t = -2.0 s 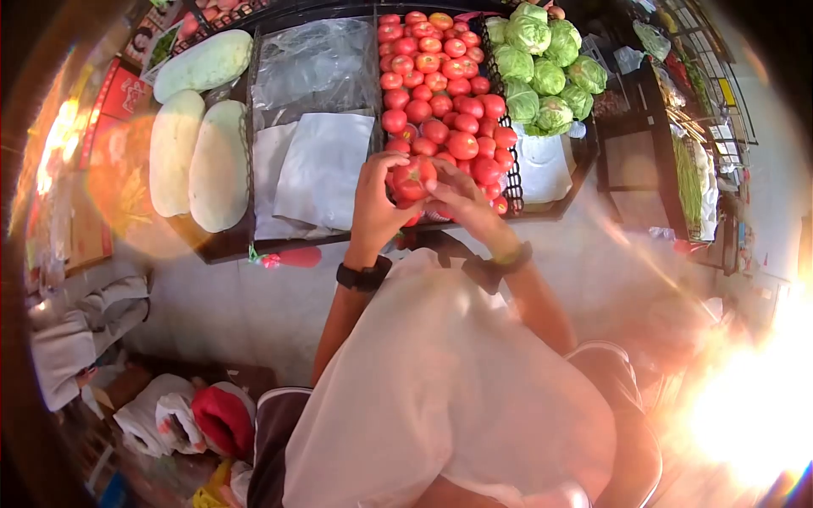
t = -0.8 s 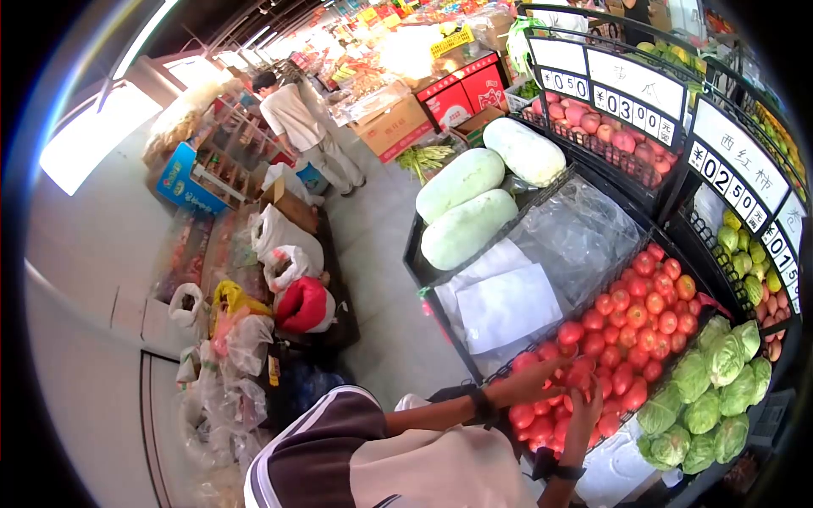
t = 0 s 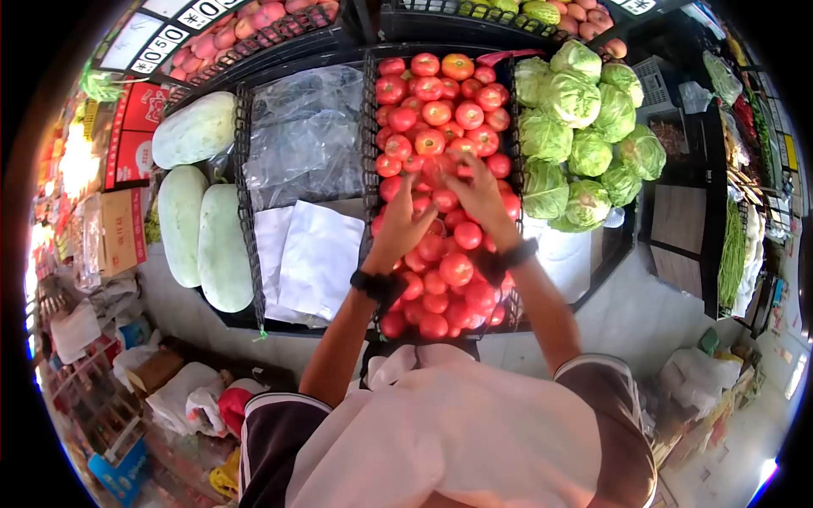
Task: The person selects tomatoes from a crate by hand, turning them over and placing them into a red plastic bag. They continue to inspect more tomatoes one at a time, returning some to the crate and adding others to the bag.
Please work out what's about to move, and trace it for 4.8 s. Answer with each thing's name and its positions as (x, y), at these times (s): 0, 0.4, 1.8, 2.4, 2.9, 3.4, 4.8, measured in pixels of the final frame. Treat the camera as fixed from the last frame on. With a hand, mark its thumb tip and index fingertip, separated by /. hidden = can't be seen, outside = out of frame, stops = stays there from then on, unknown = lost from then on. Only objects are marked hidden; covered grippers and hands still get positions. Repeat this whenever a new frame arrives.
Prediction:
red tomato: (438, 171) (393, 86) hidden hidden hidden (392, 94) (392, 94)
red tomato: hidden hidden (407, 239) (460, 309) (483, 319) (496, 337) (455, 92)
left hand: (438, 204)/(419, 170) (400, 106)/(387, 90) (390, 293)/(378, 273) (461, 351)/(443, 315) (467, 365)/(456, 350) (506, 383)/(490, 349) (427, 241)/(420, 228)
right hand: (442, 176)/(452, 152) (396, 85)/(404, 70) (397, 263)/(404, 228) (488, 348)/(484, 315) (496, 350)/(504, 322) (528, 372)/(520, 336) (452, 89)/(450, 78)

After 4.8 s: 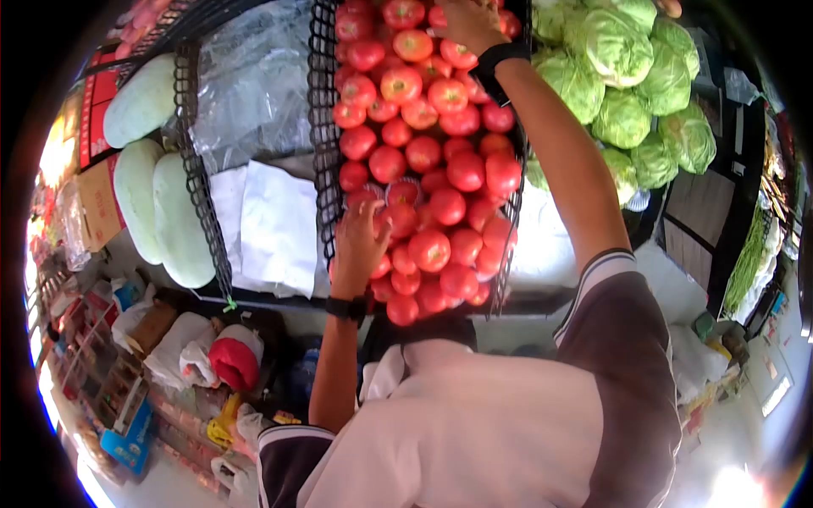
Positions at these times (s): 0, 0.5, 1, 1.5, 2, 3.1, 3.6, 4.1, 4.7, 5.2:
red tomato: (465, 170) (465, 165) (400, 346) (328, 401) (327, 419) outside outside stops
red tomato: (387, 164) (387, 164) (387, 164) (387, 164) (387, 164) (387, 164) (387, 164) (384, 166) (391, 133) (358, 159)
left hand: (390, 220)/(381, 203) (385, 241)/(362, 212) (364, 369)/(375, 338) (316, 440)/(299, 408) (313, 462)/(287, 457) (444, 207)/(446, 202) (357, 245)/(364, 249) (354, 301)/(356, 292) (314, 301)/(313, 289) (311, 233)/(317, 220)
right hand: (436, 13)/outside (466, 172)/(455, 158) (383, 378)/(407, 359) (325, 449)/(329, 435) (324, 479)/(320, 439) outside (467, 12)/(472, 0) (388, 173)/(385, 163) (342, 162)/(364, 134) (340, 190)/(351, 145)

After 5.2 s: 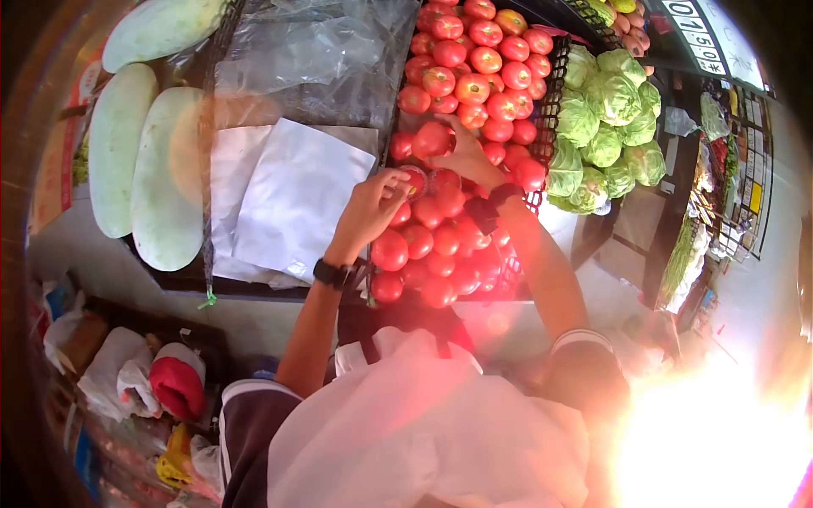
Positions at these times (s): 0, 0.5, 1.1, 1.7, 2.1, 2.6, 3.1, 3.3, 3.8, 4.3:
red tomato: (433, 138) (457, 138) (434, 129) (425, 123) (420, 127) (409, 131) (407, 130) (413, 127) stops
left hand: (404, 191)/(406, 181) (418, 145)/(412, 121) (412, 147)/(410, 135) (410, 154)/(411, 140) (410, 174)/(410, 162) (416, 201)/(409, 169) (417, 203)/(406, 170) (418, 206)/(404, 173) (429, 178)/(424, 155) (418, 167)/(415, 151)
right hand: (426, 159)/(435, 124) (441, 151)/(468, 129) (425, 147)/(441, 106) (418, 140)/(432, 106) (424, 141)/(427, 109) (419, 142)/(412, 113) (420, 129)/(415, 108) (447, 124)/(452, 102) (487, 174)/(492, 158) (444, 150)/(440, 138)

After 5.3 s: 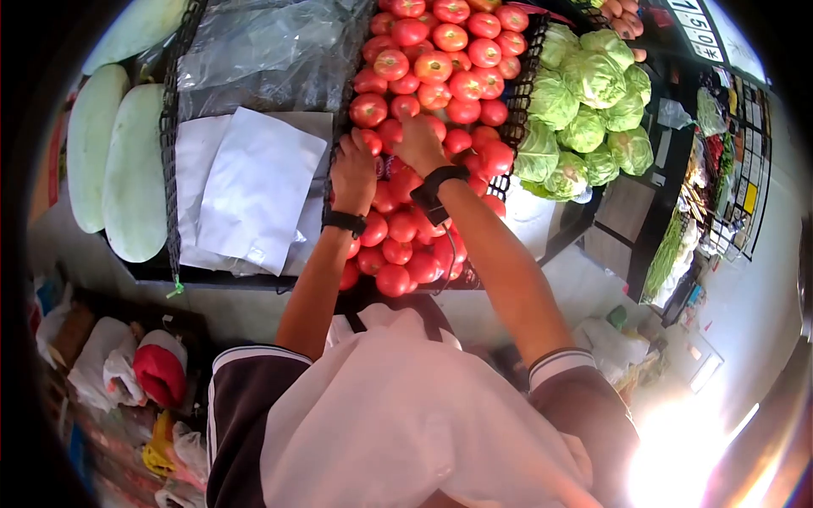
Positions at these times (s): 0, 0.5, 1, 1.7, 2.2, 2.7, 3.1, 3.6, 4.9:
red tomato: (394, 135) (408, 134) (491, 216) (497, 234) (509, 227) (526, 200) (467, 139) (427, 132) (437, 133)
orange-red tomato: (433, 128) (433, 128) (433, 128) (433, 128) (433, 128) (441, 133) (403, 168) (366, 204) (405, 292)
left hand: (373, 155)/(356, 130) (366, 144)/(362, 132) (380, 149)/(362, 123) (403, 149)/(405, 119) (429, 142)/(435, 122) (434, 138)/(451, 118) (391, 174)/(401, 154) (380, 234)/(373, 207) (405, 295)/(401, 268)
right hand: (397, 137)/(401, 115) (401, 155)/(427, 116) (475, 231)/(513, 204) (481, 250)/(520, 225) (493, 240)/(529, 218) (511, 216)/(543, 185) (459, 162)/(478, 123) (421, 145)/(437, 115) (431, 322)/(440, 283)

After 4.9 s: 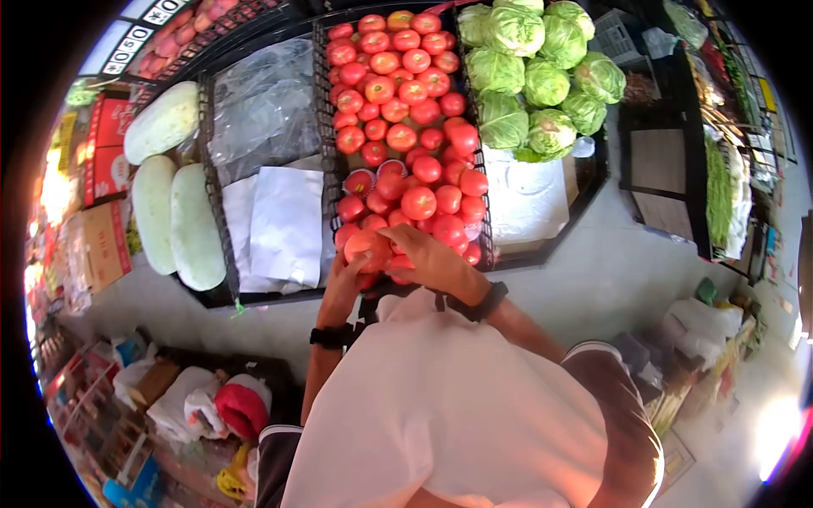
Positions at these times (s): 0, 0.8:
orange-red tomato: (367, 250) (377, 280)
left hand: (365, 251)/(369, 236) (383, 281)/(378, 269)
right hand: (392, 271)/(383, 231) (461, 141)/(450, 133)

